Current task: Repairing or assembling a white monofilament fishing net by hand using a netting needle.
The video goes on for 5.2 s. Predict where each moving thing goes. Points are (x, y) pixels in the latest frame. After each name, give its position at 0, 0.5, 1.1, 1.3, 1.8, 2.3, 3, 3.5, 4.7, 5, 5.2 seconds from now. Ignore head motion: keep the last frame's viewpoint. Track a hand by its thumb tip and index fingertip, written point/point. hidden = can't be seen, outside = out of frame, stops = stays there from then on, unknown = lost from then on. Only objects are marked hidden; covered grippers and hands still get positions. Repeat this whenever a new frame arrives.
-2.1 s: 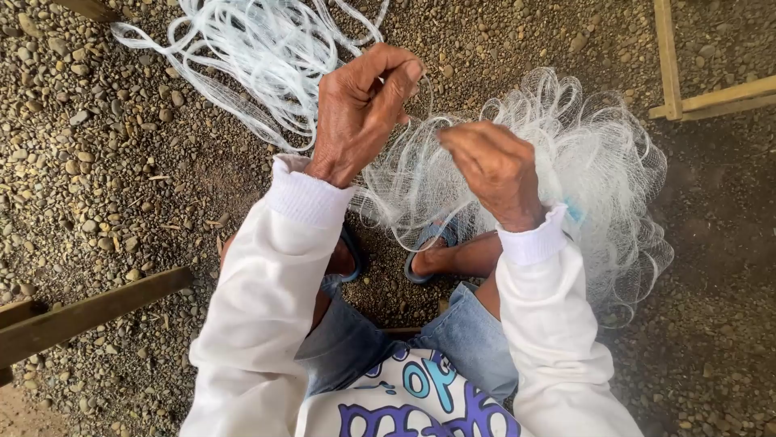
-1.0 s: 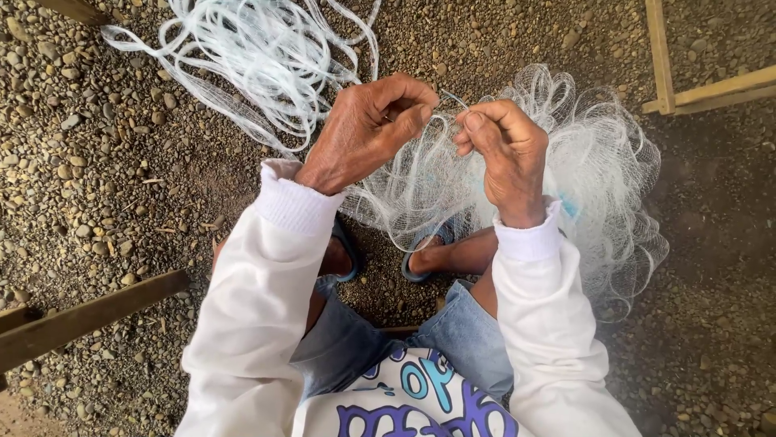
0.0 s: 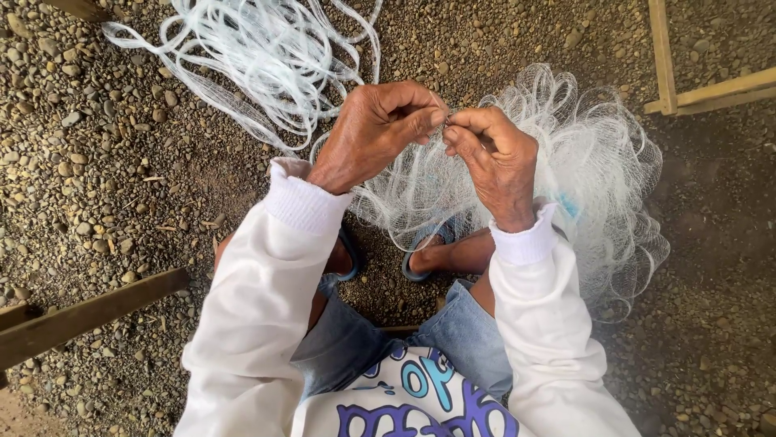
thin nylon threading line: (446, 117) (441, 115) (432, 122) (422, 134) (491, 112) (512, 108) (469, 112) (462, 118) (446, 119) stops
left hand: (444, 116)/(447, 122) (420, 93)/(426, 101) (435, 103)/(434, 115) (437, 109)/(440, 117) (428, 102)/(448, 133) (432, 131)/(429, 141) (433, 97)/(431, 106) (424, 93)/(425, 105) (411, 86)/(420, 82) stops
right hand: (447, 130)/(454, 121) (456, 131)/(458, 131) (429, 161)/(430, 123) (431, 152)/(426, 146) (477, 134)/(471, 128) (497, 123)/(489, 120) (465, 130)/(457, 124) (463, 140)/(453, 133) (454, 146)/(451, 136) stops

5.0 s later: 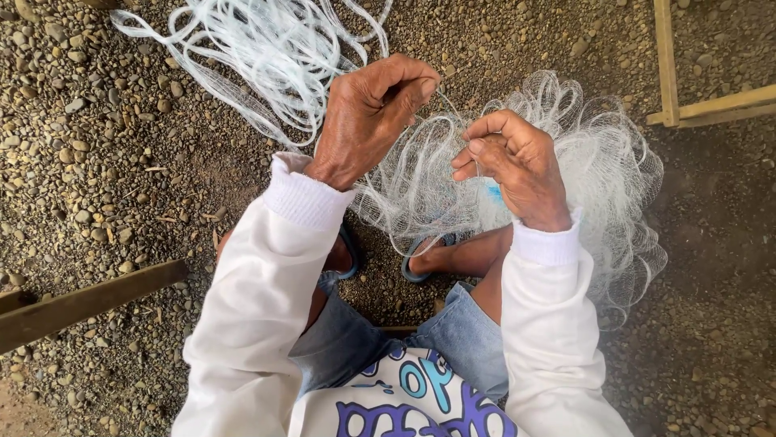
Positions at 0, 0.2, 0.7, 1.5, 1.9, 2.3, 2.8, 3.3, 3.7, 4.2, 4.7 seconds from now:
thin nylon threading line: (462, 120) (463, 124) (465, 137) (466, 124) (465, 116) (478, 116) (461, 114) (493, 105) (513, 95) (495, 101) (485, 105)
left hand: (430, 83)/(437, 79) (427, 82)/(436, 77) (430, 89)/(442, 94) (464, 112)/(477, 104) (435, 91)/(448, 81) (467, 121)/(474, 123) (464, 105)/(480, 113) (436, 112)/(456, 120) (448, 128)/(452, 136) (453, 107)/(453, 119) (443, 92)/(443, 106)
right hand: (466, 147)/(465, 139) (471, 149)/(467, 140) (474, 156)/(468, 149) (472, 141)/(468, 129) (486, 146)/(481, 135) (526, 123)/(528, 85) (469, 138)/(454, 128) (496, 119)/(484, 119) (509, 114)/(497, 114) (496, 119)/(484, 120) (490, 122)/(482, 115)

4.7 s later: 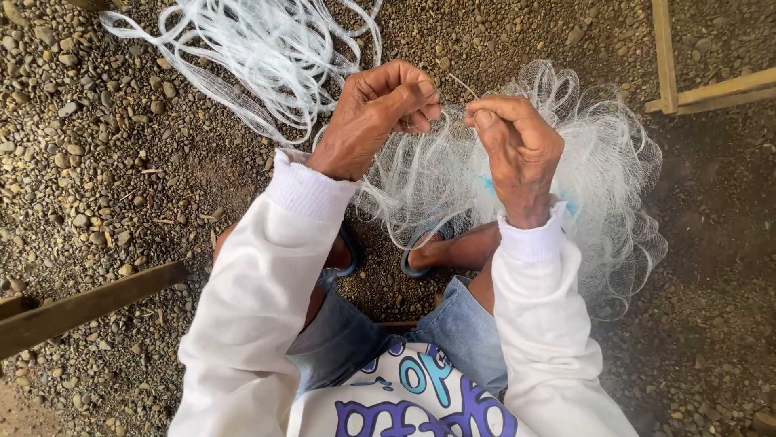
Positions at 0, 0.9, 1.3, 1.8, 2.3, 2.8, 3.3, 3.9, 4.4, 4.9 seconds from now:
thin nylon threading line: (475, 97) (482, 99) (478, 103) (480, 104) (473, 94) (482, 90) (461, 113) (450, 108) (450, 102) (440, 112)
left hand: (432, 85)/(432, 99) (428, 88)/(427, 101) (432, 93)/(437, 104) (438, 95)/(437, 112) (416, 87)/(421, 97) (412, 88)/(419, 97) (420, 87)/(424, 98) (423, 88)/(425, 95) (453, 107)/(456, 102) (452, 109)/(460, 110)
right hand: (480, 114)/(473, 107) (479, 119)/(465, 118) (477, 124)/(467, 123) (478, 123)/(466, 119) (471, 116)/(472, 100) (475, 114)/(481, 86) (478, 116)/(469, 113) (472, 120)/(466, 119) (463, 108)/(459, 106) (445, 127)/(445, 110)

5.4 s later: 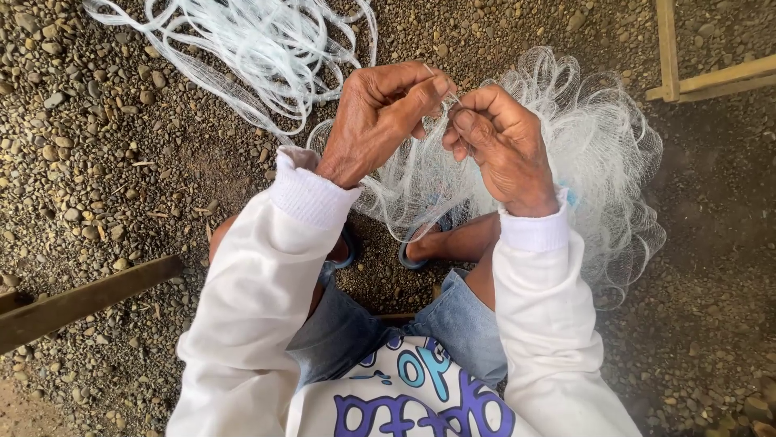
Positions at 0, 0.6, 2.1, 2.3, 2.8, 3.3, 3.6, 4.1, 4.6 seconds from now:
thin nylon threading line: (453, 100) (486, 86) (494, 81) (496, 79) (491, 78) (475, 89) (475, 86) (483, 86) (490, 92)
left hand: (443, 81)/(454, 96) (429, 87)/(447, 102) (454, 105)/(450, 115) (455, 106)/(452, 117) (451, 95)/(448, 105) (445, 82)/(442, 94) stops
right hand: (459, 118)/(458, 113) (488, 98)/(486, 94) (495, 96)/(490, 96) (497, 92)/(485, 93) (492, 92)/(486, 100) (477, 101)/(471, 105) (478, 100)/(472, 103) (485, 103)/(479, 103) (492, 108)/(489, 108)

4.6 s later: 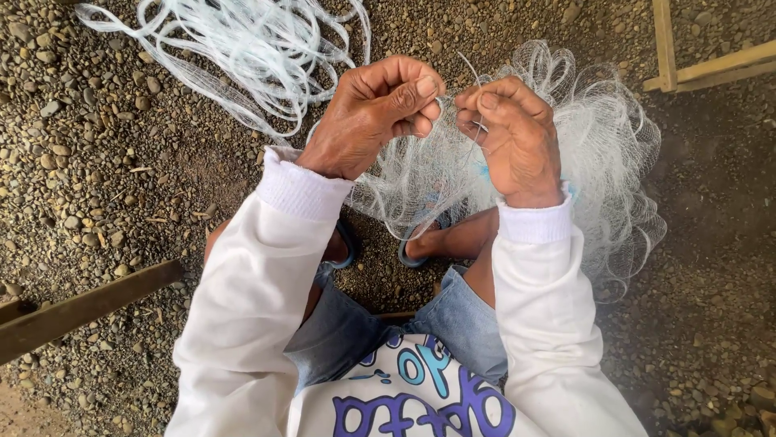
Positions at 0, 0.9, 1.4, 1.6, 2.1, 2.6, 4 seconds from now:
thin nylon threading line: (479, 87) (454, 117) (452, 118) (451, 118) (454, 107) (452, 110) (440, 98)
left hand: (432, 85)/(435, 92) (424, 85)/(434, 88) (423, 85)/(443, 90) (420, 82)/(445, 87) (418, 89)/(445, 79) (439, 91)/(453, 101) (427, 83)/(431, 106)
right hand: (482, 104)/(479, 104) (465, 130)/(458, 127) (464, 134)/(457, 132) (462, 131)/(456, 130) (467, 124)/(461, 124) (457, 122)/(452, 128) (436, 142)/(443, 93)

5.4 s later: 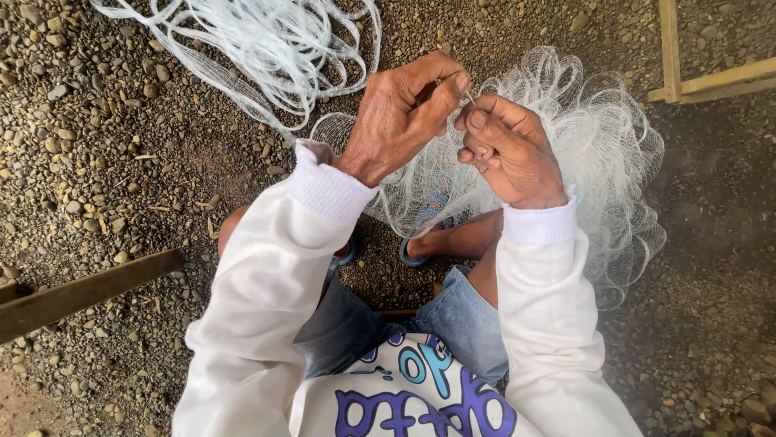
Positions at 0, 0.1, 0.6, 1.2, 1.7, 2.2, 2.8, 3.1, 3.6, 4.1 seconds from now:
thin nylon threading line: (470, 100) (470, 100) (479, 95) (486, 96) (512, 75) (523, 77) (466, 97) (463, 95) (466, 94) (478, 92)
left hand: (462, 79)/(459, 101) (464, 78)/(462, 101) (464, 71)/(467, 90) (475, 91)/(480, 106) (468, 79)/(462, 101) (451, 91)/(466, 74) (442, 76)/(457, 71) (436, 76)/(452, 69) (448, 86)/(458, 72) (474, 99)/(474, 92)
right hand: (473, 119)/(464, 125) (471, 118)/(462, 124) (485, 108)/(470, 117) (487, 116)/(472, 112) (504, 96)/(499, 92) (529, 89)/(530, 82) (477, 104)/(476, 103) (478, 99)/(477, 96) (481, 93)/(479, 91) (481, 94)/(484, 93)

